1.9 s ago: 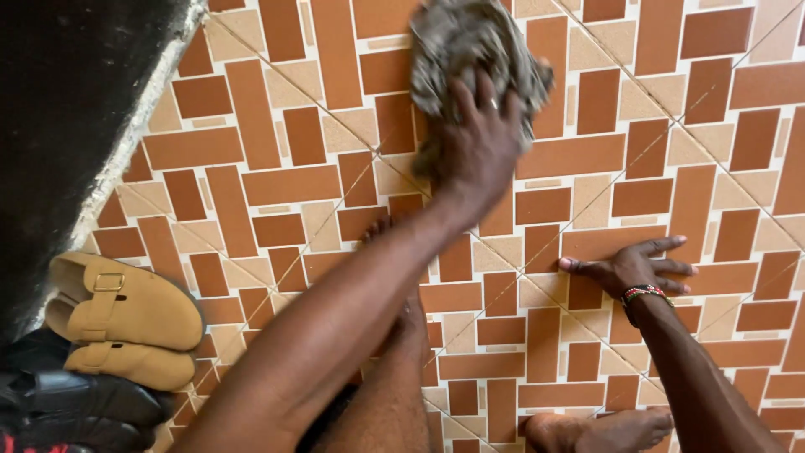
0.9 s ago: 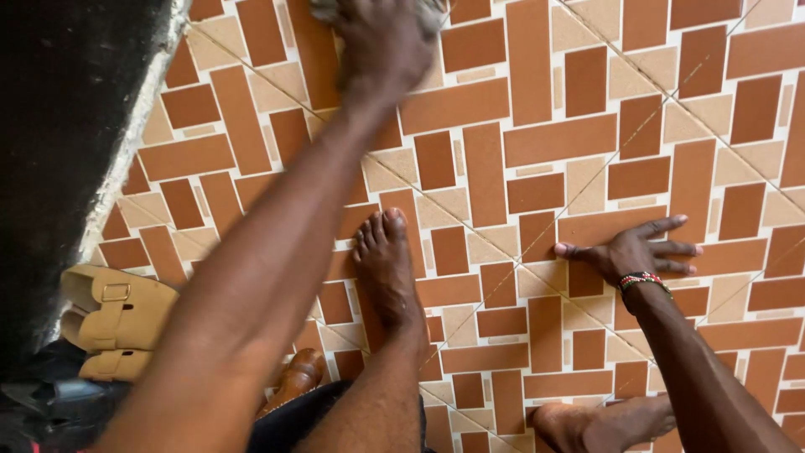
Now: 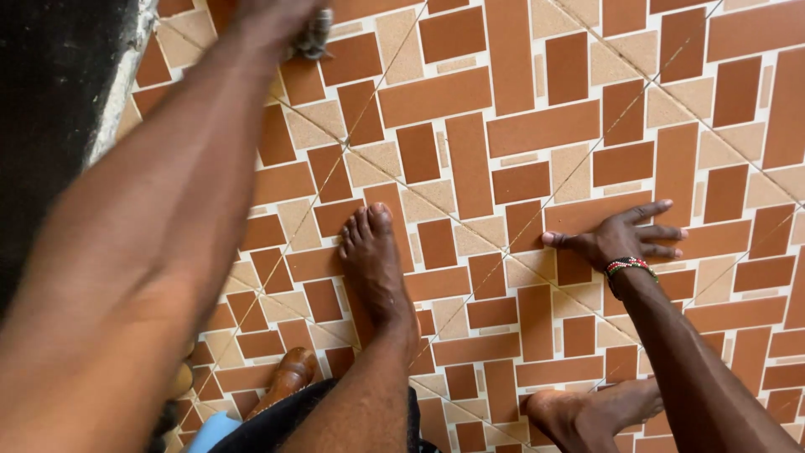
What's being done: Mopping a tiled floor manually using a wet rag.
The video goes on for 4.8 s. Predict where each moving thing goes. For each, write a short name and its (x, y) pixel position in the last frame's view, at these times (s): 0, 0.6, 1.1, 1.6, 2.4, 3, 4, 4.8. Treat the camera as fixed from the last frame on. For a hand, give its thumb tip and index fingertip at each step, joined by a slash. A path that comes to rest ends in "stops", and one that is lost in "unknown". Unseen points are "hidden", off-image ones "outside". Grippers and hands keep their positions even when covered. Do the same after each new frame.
grey wet rag: (312, 31) (540, 200) (597, 125) (692, 189) (605, 88) (535, 143) (566, 277) (702, 258)
left hand: (447, 171)/(443, 123) (514, 230)/(527, 205) (429, 179)/(438, 116) (435, 165)/(448, 110) (435, 165)/(455, 104) (445, 150)/(457, 101) (453, 228)/(464, 112) (530, 236)/(552, 112)
right hand: (546, 233)/(674, 208) (577, 228)/(646, 208) (544, 163)/(567, 101) (641, 214)/(715, 186) (574, 119)/(598, 65) (490, 174)/(509, 111) (558, 316)/(571, 275) (643, 297)/(686, 254)

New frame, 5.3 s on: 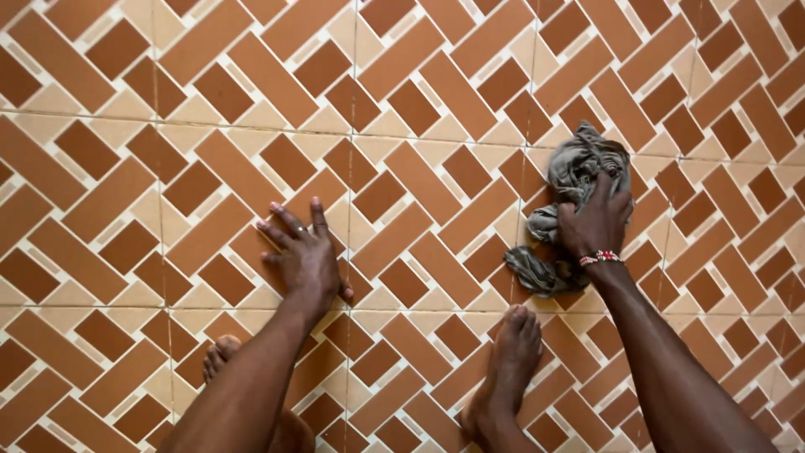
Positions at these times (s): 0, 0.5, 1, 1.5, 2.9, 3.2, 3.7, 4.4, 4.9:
grey wet rag: (579, 195) (402, 281) (591, 172) (394, 338) (442, 308) (425, 293) (424, 251) (515, 185) (465, 282)
left hand: (353, 292)/(309, 198) (331, 269)/(311, 192) (350, 290)/(312, 196) (356, 287)/(311, 194) (356, 286)/(311, 195) (335, 261)/(310, 191) (354, 286)/(307, 195) (353, 285)/(307, 195) (350, 281)/(310, 193)
right hand: (562, 209)/(598, 172) (404, 327)/(383, 295) (570, 211)/(607, 176) (412, 366)/(398, 350) (457, 388)/(450, 381) (382, 340)/(361, 299) (502, 240)/(499, 204) (507, 171)/(539, 135) (434, 337)/(461, 312)

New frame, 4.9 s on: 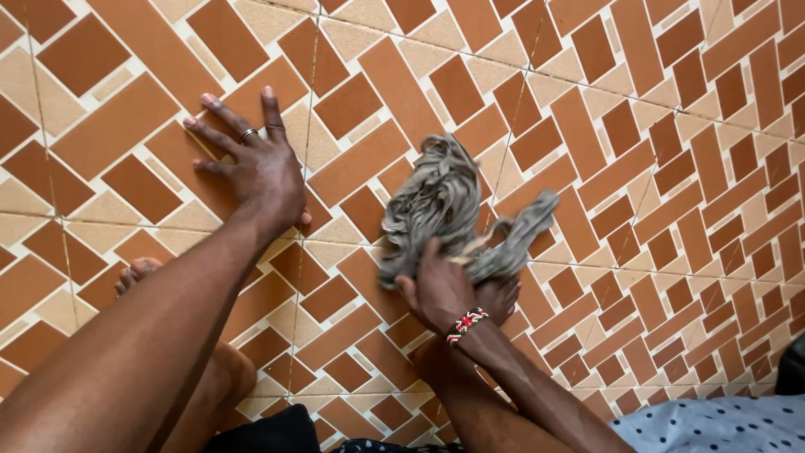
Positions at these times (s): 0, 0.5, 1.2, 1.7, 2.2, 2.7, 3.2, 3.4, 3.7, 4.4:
grey wet rag: (443, 220) (414, 132) (463, 140) (417, 160) (517, 93) (465, 219) (421, 269) (398, 279) (378, 232) (466, 160)
left hand: (309, 206)/(263, 87) (315, 200)/(261, 81) (304, 197)/(260, 85) (316, 208)/(261, 89) (277, 173)/(266, 90) (296, 188)/(265, 86) (311, 201)/(264, 88) (312, 200)/(262, 84) (292, 176)/(259, 76) (302, 196)/(262, 88)
right hand: (403, 277)/(434, 252) (453, 130)/(429, 122) (414, 220)/(418, 194) (424, 223)/(428, 194) (496, 205)/(507, 175) (412, 315)/(421, 313) (363, 367)/(380, 358) (347, 332)/(361, 336) (402, 208)/(392, 208) (414, 209)/(461, 126)

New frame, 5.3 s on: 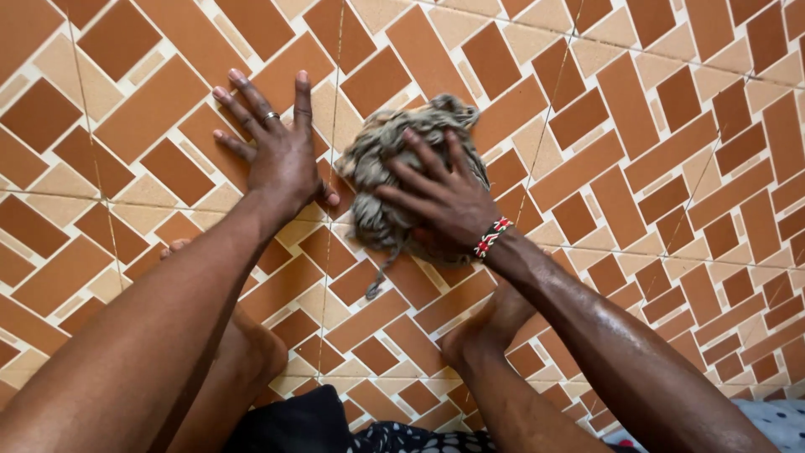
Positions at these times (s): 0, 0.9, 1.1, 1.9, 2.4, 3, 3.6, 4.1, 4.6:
grey wet rag: (409, 176) (467, 184) (417, 217) (547, 50) (410, 216) (575, 90) (461, 100) (481, 207) (533, 186)
left hand: (336, 191)/(300, 71) (340, 200)/(294, 73) (339, 196)/(296, 72) (336, 198)/(291, 74) (340, 193)/(297, 69) (332, 200)/(289, 75) (337, 202)/(293, 73) (333, 203)/(289, 71) (332, 207)/(289, 74)
right hand: (407, 223)/(378, 185) (466, 220)/(486, 172) (421, 238)/(443, 196) (532, 173)/(550, 142) (395, 193)/(393, 145) (531, 154)/(555, 152) (535, 82)/(509, 76) (468, 234)/(477, 214) (502, 222)/(574, 179)

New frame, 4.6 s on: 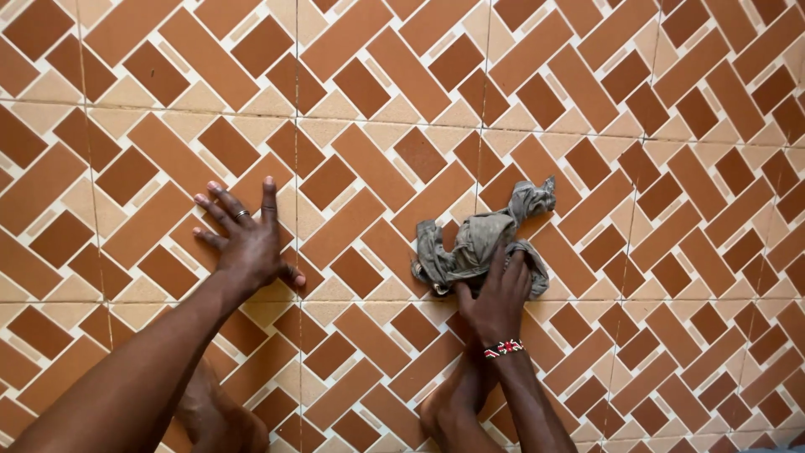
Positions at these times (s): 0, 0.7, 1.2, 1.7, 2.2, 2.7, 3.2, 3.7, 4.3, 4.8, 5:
grey wet rag: (484, 245) (417, 202) (407, 165) (399, 152) (391, 135) (370, 157) (222, 160) (165, 37) (280, 81) (84, 164) (192, 84)
left hand: (310, 283)/(266, 179) (320, 238)/(274, 164) (251, 51)/(195, 16) (260, 47)/outside (246, 26)/outside outside outside outside outside outside outside
right hand: (465, 280)/(517, 236) (407, 253)/(396, 190) (397, 213)/(399, 155) (417, 185)/(387, 156) (390, 187)/(370, 138) (335, 186)/(335, 136) (152, 170)/(157, 148) outside (262, 91)/(305, 61) (116, 174)/(154, 123) (196, 116)/(205, 57)

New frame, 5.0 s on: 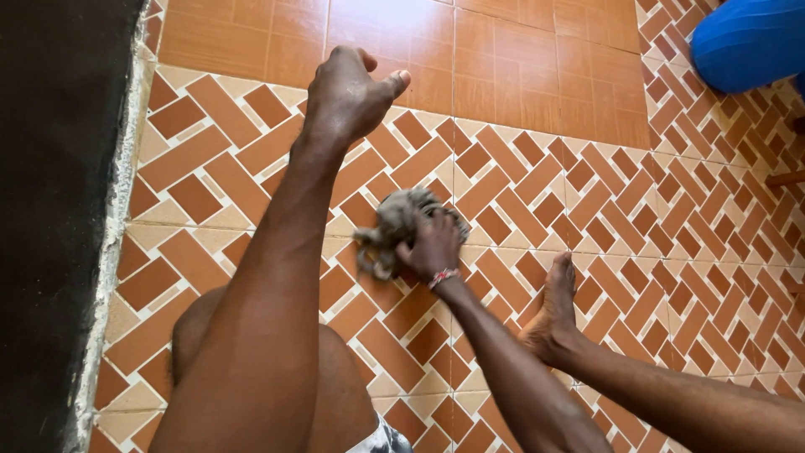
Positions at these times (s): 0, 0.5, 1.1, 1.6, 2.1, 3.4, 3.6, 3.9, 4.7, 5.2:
grey wet rag: (405, 229) (404, 235) (455, 233) (271, 256) (407, 228) (350, 255) (151, 400) (180, 304) (392, 247) (429, 290)
left hand: (406, 76)/(365, 62) (413, 85)/(378, 76) (390, 65)/(342, 50) (419, 59)/(370, 54) (375, 72)/(341, 78) (342, 40)/(298, 33) (359, 49)/(312, 45) (349, 43)/(308, 43) (347, 48)/(326, 56) (389, 37)/(361, 42)
right hand: (404, 250)/(418, 213) (387, 255)/(417, 230) (452, 247)/(488, 231) (546, 244)/(554, 248) (403, 240)/(444, 209) (515, 318)/(547, 262) (532, 325)/(548, 260) (512, 331)/(547, 262) (490, 276)/(494, 266) (477, 265)/(488, 250)

